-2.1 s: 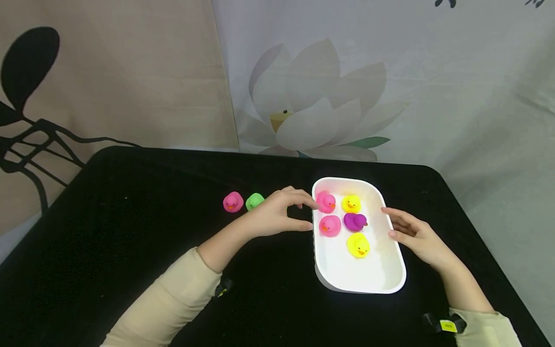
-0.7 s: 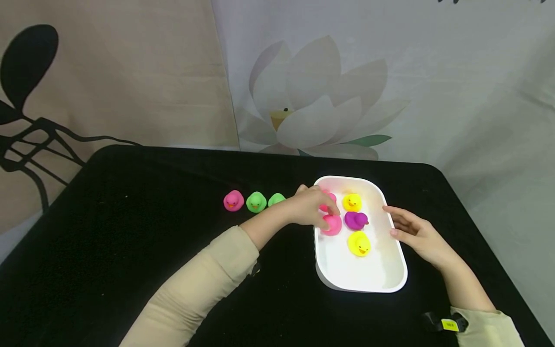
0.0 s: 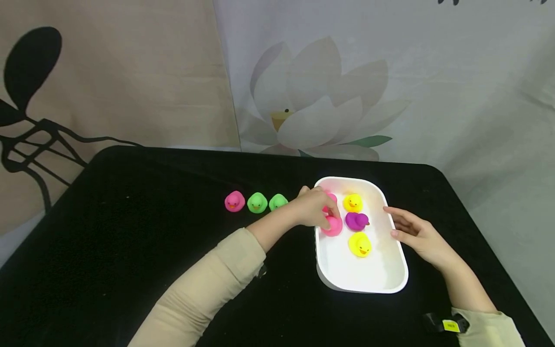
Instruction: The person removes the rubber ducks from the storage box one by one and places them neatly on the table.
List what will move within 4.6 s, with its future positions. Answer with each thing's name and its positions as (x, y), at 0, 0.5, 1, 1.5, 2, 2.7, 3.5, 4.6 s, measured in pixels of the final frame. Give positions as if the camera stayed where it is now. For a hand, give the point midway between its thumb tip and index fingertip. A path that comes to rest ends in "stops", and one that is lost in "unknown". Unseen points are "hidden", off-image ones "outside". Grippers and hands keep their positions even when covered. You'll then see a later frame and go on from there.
pink rubber duck: (332, 226) (333, 225) (337, 220) (339, 212) (327, 209) (292, 204) (252, 185) (218, 185)
left hand: (330, 224) (333, 222) (337, 218) (338, 211) (327, 208) (290, 203) (247, 182) (212, 180)

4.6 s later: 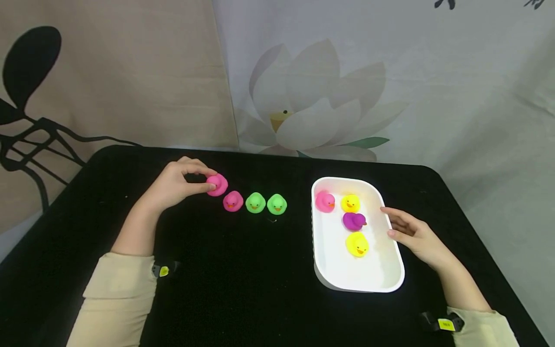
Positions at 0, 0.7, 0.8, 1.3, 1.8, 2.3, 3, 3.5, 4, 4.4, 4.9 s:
pink rubber duck: (217, 185) (212, 192) (212, 193) (211, 198) stops
left hand: (210, 180) (205, 188) (205, 189) (206, 194) (206, 197) (206, 198) (209, 188) (223, 185) (256, 196) (286, 211) (316, 226)

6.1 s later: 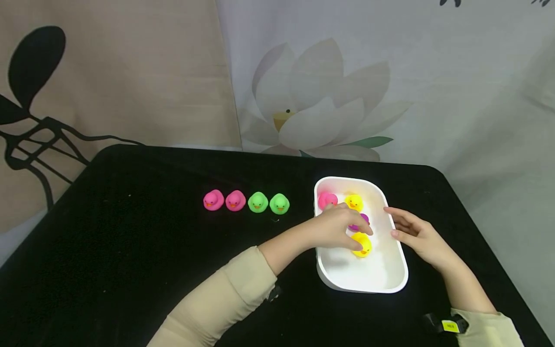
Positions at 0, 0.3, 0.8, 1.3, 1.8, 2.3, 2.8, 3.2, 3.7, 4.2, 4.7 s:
yellow rubber duck: (361, 245) (361, 245) (361, 245) (361, 245) (363, 243) (365, 233) (358, 222) (344, 218) (315, 212) (281, 203) (249, 198)
left hand: (362, 241) (363, 243) (362, 244) (362, 247) (366, 242) (366, 232) (357, 220) (344, 217) (315, 211) (278, 203) (245, 197)

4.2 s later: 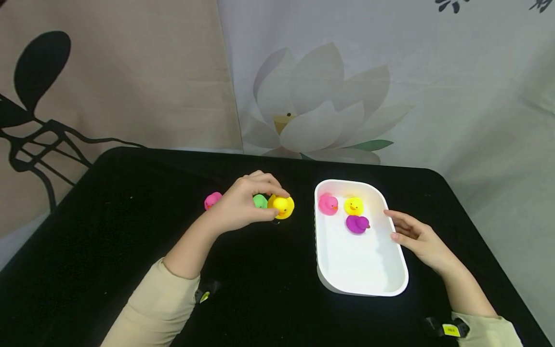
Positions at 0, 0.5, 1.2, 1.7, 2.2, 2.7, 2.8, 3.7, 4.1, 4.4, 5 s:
yellow rubber duck: (281, 205) (250, 200) (220, 194) (206, 191) (196, 189) (191, 193) (190, 195) (191, 200) stops
left hand: (278, 205) (245, 200) (215, 192) (199, 188) (189, 186) (185, 188) (184, 190) (183, 194) (184, 194) (184, 195) (192, 188)

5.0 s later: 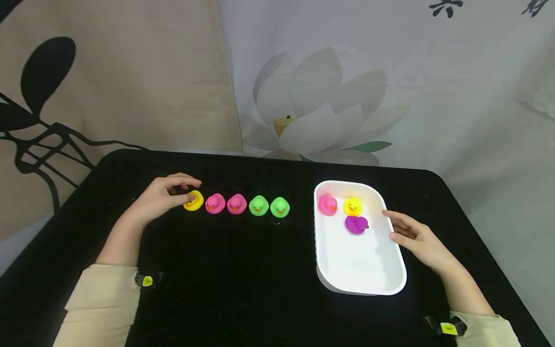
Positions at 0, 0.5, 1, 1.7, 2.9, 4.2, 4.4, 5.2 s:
left hand: (193, 189) (208, 184) (237, 192) (293, 210) (357, 222) (361, 221) stops

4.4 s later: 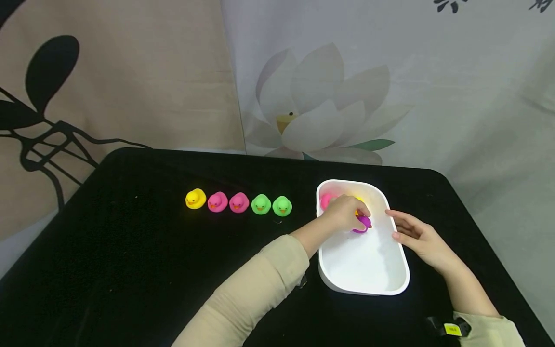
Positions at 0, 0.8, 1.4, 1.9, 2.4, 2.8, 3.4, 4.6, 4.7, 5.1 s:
purple rubber duck: (361, 224) (364, 221) (364, 217) (356, 213) (336, 209) (319, 207) (292, 206) (232, 194) (227, 192) (214, 186)
left hand: (363, 222) (366, 220) (365, 214) (356, 209) (335, 207) (317, 205) (288, 204) (224, 193) (219, 191) (205, 185)

